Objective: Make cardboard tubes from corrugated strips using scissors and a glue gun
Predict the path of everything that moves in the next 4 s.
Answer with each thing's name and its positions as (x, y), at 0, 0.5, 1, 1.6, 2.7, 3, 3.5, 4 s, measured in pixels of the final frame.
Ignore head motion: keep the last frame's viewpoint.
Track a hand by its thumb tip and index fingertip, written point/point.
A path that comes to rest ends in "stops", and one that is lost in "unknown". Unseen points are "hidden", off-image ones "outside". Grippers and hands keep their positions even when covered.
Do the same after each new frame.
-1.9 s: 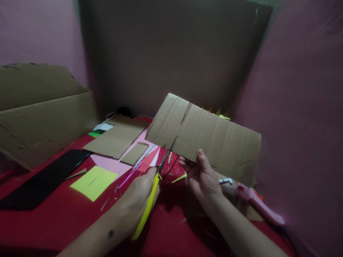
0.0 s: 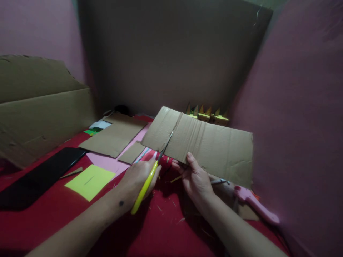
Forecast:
scissors with red and yellow handles: (154, 168) (153, 164) (151, 160) (150, 162) (154, 184) stops
large creased cardboard sheet: (203, 143) (208, 146) (206, 147) (207, 144) (78, 100) (69, 115) (73, 115) (73, 115)
thin cardboard strip: hidden hidden (164, 141) (164, 158) (164, 158) (163, 158) (161, 142) (184, 161)
right hand: (186, 153)/(185, 156) (184, 154)/(183, 157) (183, 154)/(182, 157) (189, 153)/(190, 154) (184, 165)/(177, 157) (173, 162)/(158, 150) (167, 158)/(154, 132) (204, 143)/(186, 134)

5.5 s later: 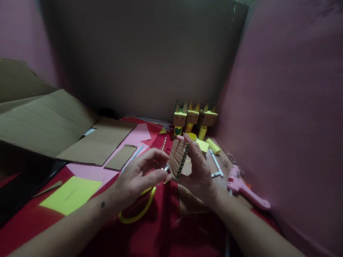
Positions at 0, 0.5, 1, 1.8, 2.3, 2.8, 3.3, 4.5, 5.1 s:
thin cardboard strip: (179, 157) (173, 160) (172, 156) (171, 155) (177, 155) (179, 155) (180, 154) (183, 151) (182, 151)
left hand: (169, 170)/(169, 162) (170, 172)/(173, 163) (170, 175)/(174, 165) (162, 156)/(158, 164) (163, 154)/(163, 165) (165, 169)/(171, 163) (163, 170)/(173, 167) (169, 168)/(173, 174) (168, 169)/(172, 177)
right hand: (168, 176)/(186, 137) (166, 173)/(175, 145) (168, 173)/(174, 150) (194, 142)/(189, 143) (186, 145)/(180, 152) (186, 145)/(182, 152) (187, 147)/(183, 147) (175, 156)/(175, 153) (172, 158)/(175, 153)

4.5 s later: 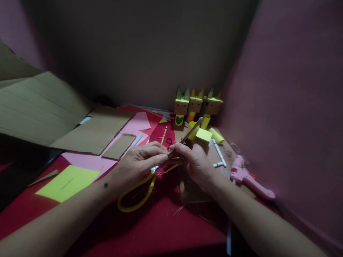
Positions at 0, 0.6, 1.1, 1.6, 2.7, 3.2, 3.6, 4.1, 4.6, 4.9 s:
thin cardboard strip: (185, 139) (183, 139) (182, 138) (161, 136) (164, 139) (168, 142) (167, 144) (174, 136) (171, 141) (174, 136)
left hand: (169, 157)/(173, 163) (167, 159)/(172, 167) (160, 161)/(158, 170) (164, 160)/(162, 168) (170, 158)/(165, 155) (165, 160)/(170, 154) (160, 158)/(163, 154) (163, 159)/(170, 147) (161, 159)/(169, 154) (166, 159)/(171, 147)
right hand: (175, 144)/(176, 141) (172, 146)/(175, 141) (170, 149)/(174, 143) (165, 158)/(157, 157) (168, 152)/(167, 162) (165, 154)/(165, 159) (164, 155)/(163, 158) (166, 157)/(165, 152) (167, 162)/(162, 154) (166, 156)/(169, 148)

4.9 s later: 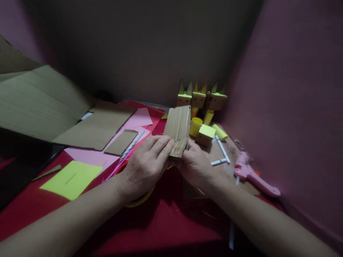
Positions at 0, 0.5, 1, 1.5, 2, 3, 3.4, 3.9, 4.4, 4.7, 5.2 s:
thin cardboard strip: (177, 132) (178, 136) (172, 145) (172, 151) (169, 168) (167, 174) (171, 180) (178, 178) (173, 165) (175, 160) (175, 161)
ribbed corrugated cardboard layer: hidden hidden hidden hidden (161, 140) (145, 141) (157, 155) (131, 138) (112, 126) (115, 130) (115, 130)
left hand: (168, 156)/(174, 143) (166, 160)/(179, 149) (161, 152)/(171, 151) (166, 158)/(180, 146) (159, 143)/(163, 148) (154, 144)/(164, 140) (165, 151)/(171, 138) unknown
right hand: (169, 153)/(172, 144) (168, 157)/(166, 146) (173, 170)/(166, 154) (167, 157)/(165, 155) (166, 167)/(157, 173) (165, 172)/(154, 175) (175, 176)/(163, 159) (169, 167)/(159, 163) (174, 151)/(168, 144) (176, 147)/(174, 143) (174, 151)/(174, 142)

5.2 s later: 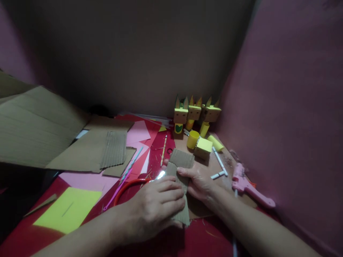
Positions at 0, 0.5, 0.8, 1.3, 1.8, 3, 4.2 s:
thin cardboard strip: (178, 183) (169, 176) (164, 173) (148, 183) (171, 182) (166, 173) (172, 164)
short wide yellow tube: (193, 140) (193, 140) (193, 141) (185, 151) (193, 162) (190, 136) (195, 149)
right hand: (176, 173)/(175, 161) (193, 154)/(186, 142) (193, 141)/(192, 137) (192, 152)/(190, 157) (199, 163)/(197, 168) (191, 141)/(191, 143) (172, 182)/(170, 168)

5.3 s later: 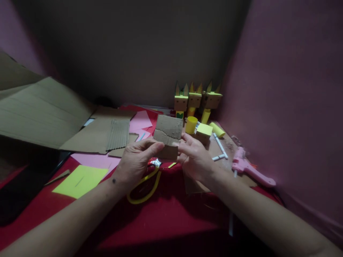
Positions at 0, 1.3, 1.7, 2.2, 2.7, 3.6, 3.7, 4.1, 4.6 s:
thin cardboard strip: (168, 137) (169, 127) (169, 129) (171, 130) (171, 134) (175, 144) (173, 147) (169, 153) (167, 158)
left hand: (165, 143)/(164, 151) (165, 143)/(165, 149) (165, 147)/(168, 148) (168, 143)/(166, 150) (165, 143)/(163, 154) (170, 154)/(165, 160) (170, 155)/(166, 161) (169, 153)/(163, 163) (164, 154)/(163, 163)
right hand: (171, 143)/(173, 135) (166, 148)/(167, 146) (169, 146)/(167, 145) (169, 147)/(169, 146) (175, 140)/(173, 130) (172, 148)/(168, 146) (172, 149)/(166, 146) (176, 161)/(155, 149) (173, 161)/(154, 149)

